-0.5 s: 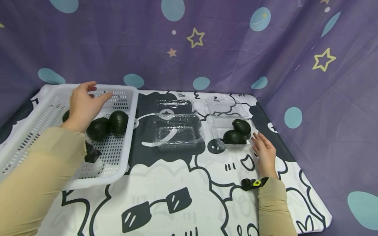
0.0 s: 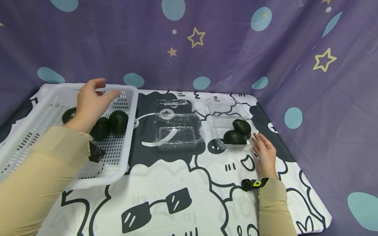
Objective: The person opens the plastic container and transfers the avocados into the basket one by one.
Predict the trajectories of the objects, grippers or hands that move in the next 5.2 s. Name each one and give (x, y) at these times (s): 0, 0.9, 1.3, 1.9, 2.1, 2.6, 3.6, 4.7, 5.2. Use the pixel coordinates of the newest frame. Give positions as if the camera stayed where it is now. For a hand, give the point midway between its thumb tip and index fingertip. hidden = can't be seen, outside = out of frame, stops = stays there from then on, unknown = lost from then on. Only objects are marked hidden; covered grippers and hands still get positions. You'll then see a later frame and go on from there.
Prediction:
left hand: (106, 83) (128, 81) (135, 80) (148, 78) (152, 78) (164, 83) (189, 100) (209, 114) (216, 119)

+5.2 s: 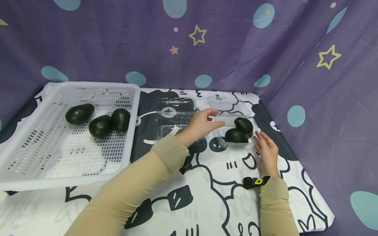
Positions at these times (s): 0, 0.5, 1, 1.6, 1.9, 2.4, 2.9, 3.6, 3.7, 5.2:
left hand: (218, 117) (224, 119) (230, 124) (233, 128) (234, 130) (235, 135) (236, 135) (236, 134) (237, 133) (239, 130)

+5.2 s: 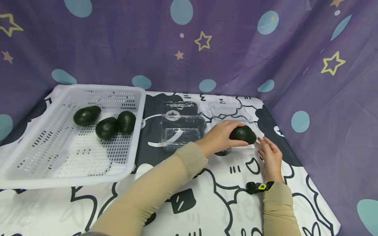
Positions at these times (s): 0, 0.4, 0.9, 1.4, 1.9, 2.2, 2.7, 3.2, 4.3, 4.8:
dark green avocado: (242, 135) (239, 133) (236, 125) (231, 118) (223, 116) (217, 116) (203, 113) (192, 116) (159, 125) (139, 126)
left hand: (242, 135) (240, 132) (235, 125) (230, 119) (222, 116) (217, 116) (201, 113) (188, 116) (155, 126) (132, 126)

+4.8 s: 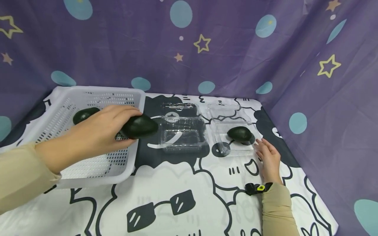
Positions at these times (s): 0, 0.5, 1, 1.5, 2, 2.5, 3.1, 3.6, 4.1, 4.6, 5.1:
dark green avocado: (139, 127) (119, 130) (115, 132) (116, 135) (117, 138) stops
left hand: (132, 127) (115, 130) (109, 133) (108, 136) (111, 140) (111, 141) (113, 143) (113, 141) (114, 139) (115, 134) (119, 126)

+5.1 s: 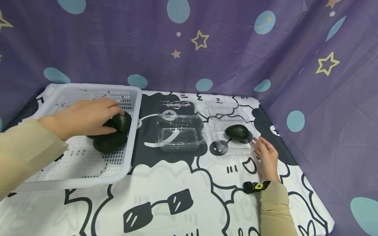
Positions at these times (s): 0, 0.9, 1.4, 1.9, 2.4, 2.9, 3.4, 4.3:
left hand: (114, 124) (142, 120) (156, 115) (170, 112) (183, 114) (195, 118) (209, 121) (225, 126)

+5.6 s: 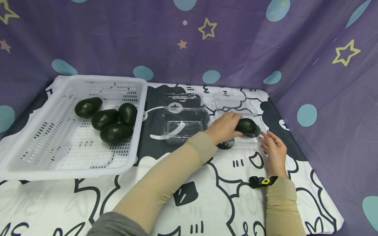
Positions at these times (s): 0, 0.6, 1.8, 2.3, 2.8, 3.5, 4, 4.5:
dark green avocado: (245, 126) (245, 126) (246, 127) (248, 130) (251, 134) (251, 136) (250, 133) (248, 127)
left hand: (238, 125) (240, 128) (242, 128) (242, 130) (246, 134) (248, 137) (247, 133) (246, 128)

